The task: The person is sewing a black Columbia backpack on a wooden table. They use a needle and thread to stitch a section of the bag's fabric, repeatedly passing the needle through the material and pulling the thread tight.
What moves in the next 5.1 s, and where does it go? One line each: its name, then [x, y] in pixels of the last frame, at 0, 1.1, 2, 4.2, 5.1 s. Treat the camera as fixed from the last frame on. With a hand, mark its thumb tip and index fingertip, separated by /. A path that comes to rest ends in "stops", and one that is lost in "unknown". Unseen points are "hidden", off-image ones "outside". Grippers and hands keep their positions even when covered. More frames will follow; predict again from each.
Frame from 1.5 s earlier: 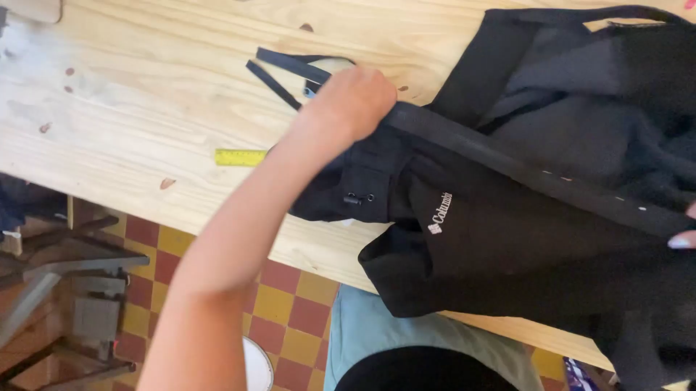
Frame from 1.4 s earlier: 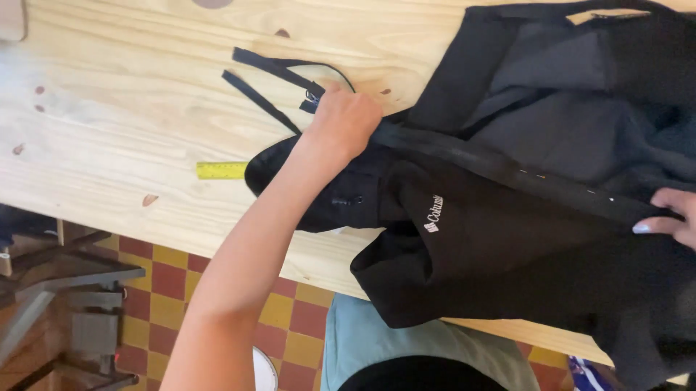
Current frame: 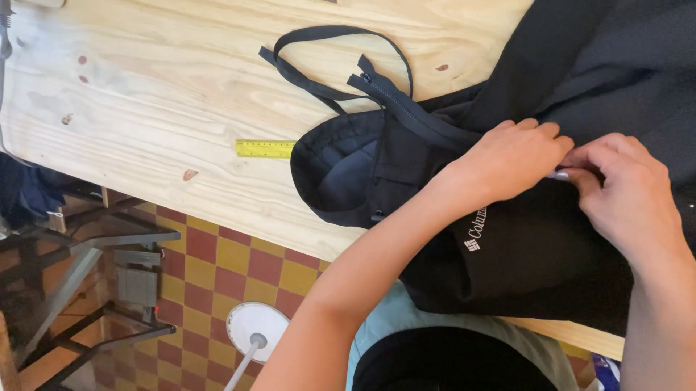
black Columbia jacket: [555, 195] [551, 196] [559, 191] [565, 189] [663, 193]
long black zipper: [544, 168] [501, 146] [501, 144] [542, 157] [625, 179]
left hand: [548, 159]/[551, 158] [343, 117]/[347, 119] [312, 132]/[351, 100] [341, 76]/[341, 63] [435, 134]/[477, 109]
right hand: [567, 168]/[568, 166] [573, 159]/[575, 153] [588, 147]/[585, 144] [649, 157]/[648, 145] outside

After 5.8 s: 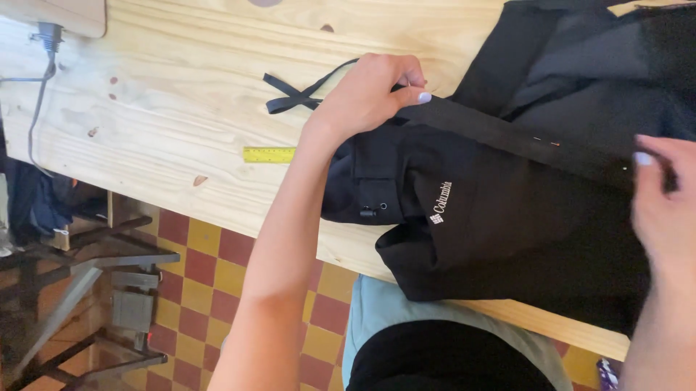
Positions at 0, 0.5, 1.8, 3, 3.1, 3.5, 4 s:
black Columbia jacket: [549, 174] [533, 169] [516, 172] [638, 168] [625, 166] [619, 172] [628, 164]
long black zipper: [544, 150] [512, 144] [509, 139] [566, 167] [576, 163] [598, 171] [608, 163]
sewing pin: [547, 141] [547, 141] [547, 141] [570, 153] [660, 148] [657, 172] hidden
sewing pin: [620, 166] [620, 166] [620, 166] [620, 166] [620, 166] [620, 166] [629, 155]
left hand: [424, 92]/[419, 93] [331, 69]/[319, 80] [299, 105]/[314, 102] [536, 164]/[543, 156] [520, 153]/[526, 143] [590, 169]/[594, 152] [614, 168]/[624, 165]
right hand: [649, 158]/[641, 140] [555, 158]/[554, 145] [571, 146]/[562, 138] [576, 145]/[581, 156] [679, 144]/[673, 159] [666, 171]/[670, 170] [639, 155]/[640, 157]

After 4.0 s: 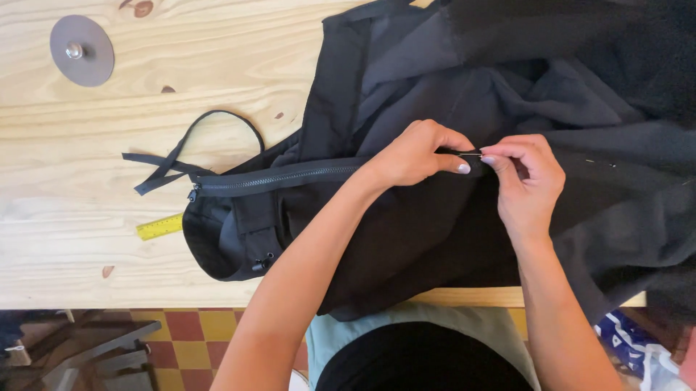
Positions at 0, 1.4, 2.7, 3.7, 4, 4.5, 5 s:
black Columbia jacket: [478, 157] [470, 144] [511, 157] [510, 154] [522, 156] [572, 164] [530, 161]
long black zipper: [462, 161] [455, 164] [482, 185] [455, 192] [439, 195] [487, 227] [452, 219]
sewing pin: [597, 181] [597, 181] [597, 181] [597, 181] [597, 181] [626, 208] outside
left hand: [467, 165]/[476, 158] [450, 166]/[454, 164] [504, 177]/[527, 172] [486, 186]/[505, 185] [557, 205]/[587, 180] [607, 222]/[613, 201] [547, 202]/[561, 189]
right hand: [484, 147]/[486, 148] outside [632, 147]/[619, 159] [603, 155]/[580, 99] [628, 191]/[648, 174] [628, 209]/[634, 201] outside

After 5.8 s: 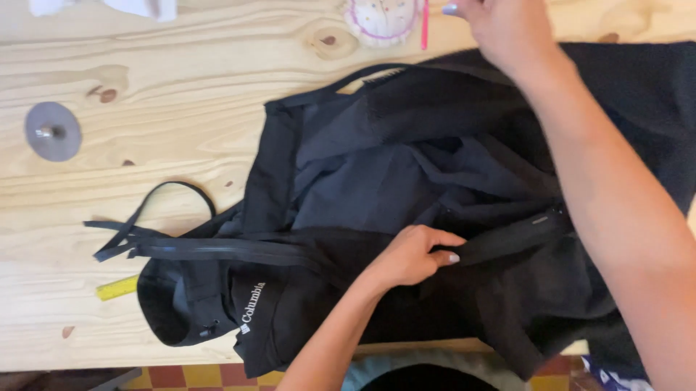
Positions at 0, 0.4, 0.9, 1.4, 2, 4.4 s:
long black zipper: [364, 266] [377, 250] [378, 254] [360, 248] [354, 249] [345, 247]
sewing pin: [545, 218] [545, 218] [567, 222] [529, 201] [555, 183] hidden
left hand: [456, 258]/[467, 244] [532, 235]/[532, 204] [551, 239]/[558, 229] [521, 220]/[529, 208] [507, 220]/[511, 210] [518, 199]/[525, 183]
right hand: [454, 1]/[477, 8] [580, 223]/[584, 202] [574, 220]/[571, 221] [543, 202]/[543, 199] [578, 178]/[579, 178] outside/[672, 11]

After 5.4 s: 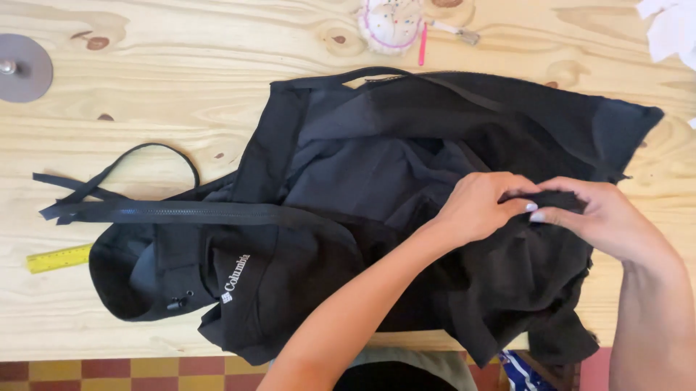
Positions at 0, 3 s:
black Columbia jacket: [391, 217] [412, 226]
long black zipper: [337, 234] [363, 248]
left hand: [529, 201]/[538, 190] [33, 295]/[19, 286]
right hand: [532, 215]/[525, 196] [553, 232]/[553, 219]

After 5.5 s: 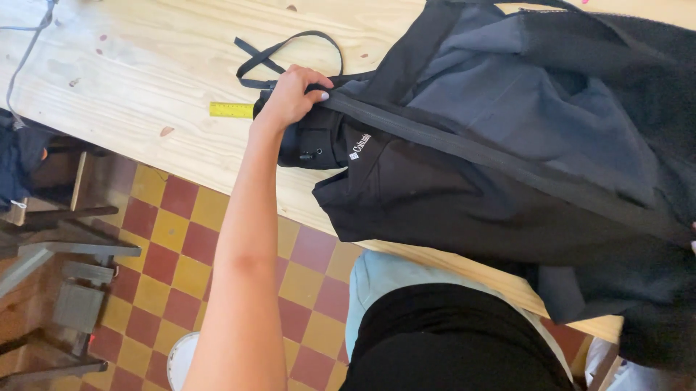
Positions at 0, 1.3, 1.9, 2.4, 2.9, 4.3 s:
long black zipper: [489, 159] [511, 112] [461, 170] [471, 170] [497, 176] [597, 186]
left hand: [323, 95]/[332, 87] [275, 36]/[291, 39] [300, 117]/[306, 119] [618, 205]/[626, 211] [686, 257]/[686, 253] outside

